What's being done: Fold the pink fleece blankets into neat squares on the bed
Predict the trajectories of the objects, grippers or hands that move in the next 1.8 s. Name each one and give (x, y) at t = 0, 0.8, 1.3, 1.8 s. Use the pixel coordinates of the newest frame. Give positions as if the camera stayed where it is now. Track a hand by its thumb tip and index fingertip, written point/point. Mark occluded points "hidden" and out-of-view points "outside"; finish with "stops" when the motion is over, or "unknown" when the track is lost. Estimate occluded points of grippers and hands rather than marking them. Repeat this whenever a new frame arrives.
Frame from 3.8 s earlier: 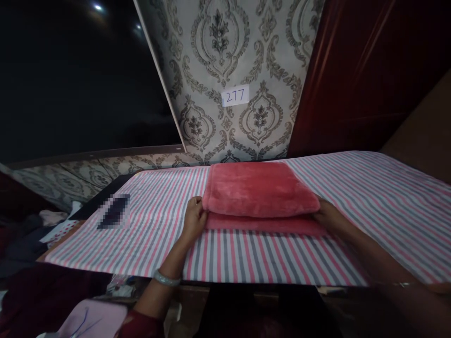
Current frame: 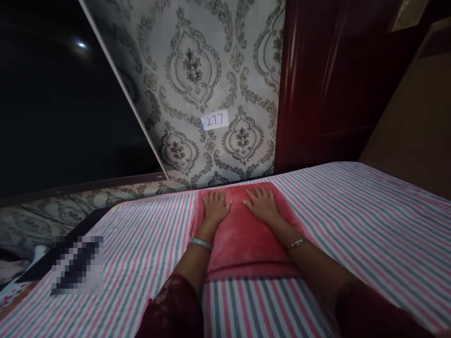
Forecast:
left hand: (230, 200)/(224, 190) (218, 196)/(210, 193) (214, 194)/(206, 193) (213, 202)/(206, 196)
right hand: (244, 199)/(247, 189) (244, 200)/(248, 191) (256, 193)/(258, 187) (263, 204)/(262, 194)

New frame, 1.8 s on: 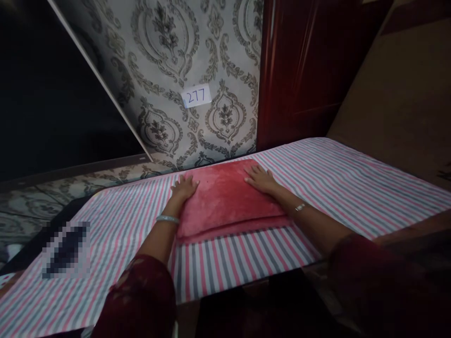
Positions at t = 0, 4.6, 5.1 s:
pink fleece blanket: (227, 197) (233, 211) (228, 171)
left hand: (199, 181)/(192, 177) (190, 213)/(179, 199) (175, 173)/(167, 157)
right hand: (244, 179)/(244, 170) (270, 199)/(267, 181) (273, 156)/(274, 134)

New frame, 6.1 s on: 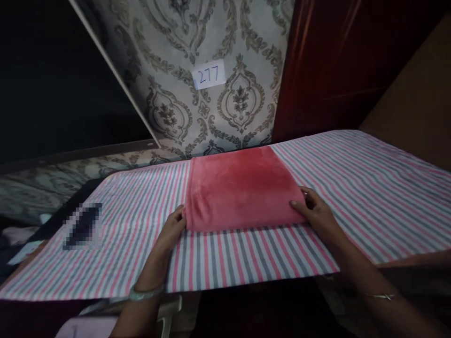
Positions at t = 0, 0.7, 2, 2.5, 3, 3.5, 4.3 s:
left hand: (195, 214)/(194, 217) (195, 219)/(196, 213) (190, 225)/(191, 227) (181, 214)/(179, 212) (181, 201)/(179, 193) (185, 212)/(184, 190) (188, 209)/(191, 193)
right hand: (290, 200)/(291, 190) (287, 202)/(285, 192) (288, 199)/(286, 195) (292, 196)/(287, 190) (298, 190)/(292, 182) (293, 197)/(294, 175) (287, 190)/(277, 181)

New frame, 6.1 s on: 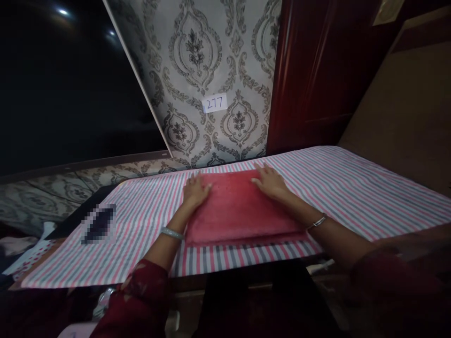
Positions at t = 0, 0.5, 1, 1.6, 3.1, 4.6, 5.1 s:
left hand: (211, 184)/(200, 173) (231, 205)/(222, 190) (231, 205)/(222, 190) (200, 216)/(195, 207) (218, 225)/(212, 207) (225, 184)/(221, 178) (226, 183)/(222, 178)
right hand: (252, 179)/(255, 164) (239, 200)/(241, 186) (239, 200)/(241, 186) (243, 203)/(242, 191) (259, 188)/(252, 182) (270, 167)/(268, 166) (265, 171)/(263, 169)

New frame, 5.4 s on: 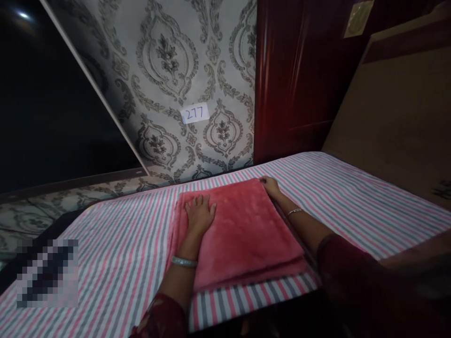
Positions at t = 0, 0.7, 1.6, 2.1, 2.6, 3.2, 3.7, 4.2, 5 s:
left hand: (213, 204)/(208, 196) (213, 201)/(208, 195) (200, 201)/(196, 196) (198, 203)/(195, 198) (198, 204)/(195, 198) (201, 200)/(195, 195) (232, 253)/(227, 229) (228, 254)/(221, 230) (177, 272)/(176, 250)
right hand: (259, 181)/(256, 182) (279, 226)/(270, 219) (241, 198)/(246, 191) (242, 199)/(247, 190) (242, 201)/(246, 191) (243, 201)/(246, 188) (233, 239)/(230, 220) (234, 238)/(231, 220) (277, 247)/(269, 229)

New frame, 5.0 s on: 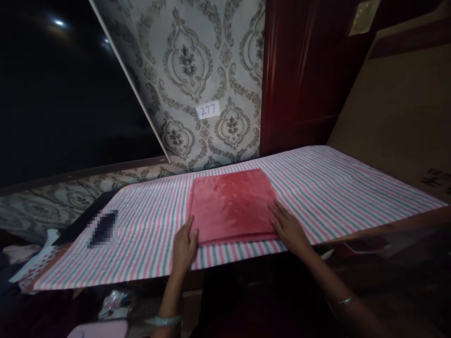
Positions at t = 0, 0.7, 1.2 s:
right hand: (272, 218)/(267, 206) (272, 219)/(268, 206) (277, 215)/(278, 202)

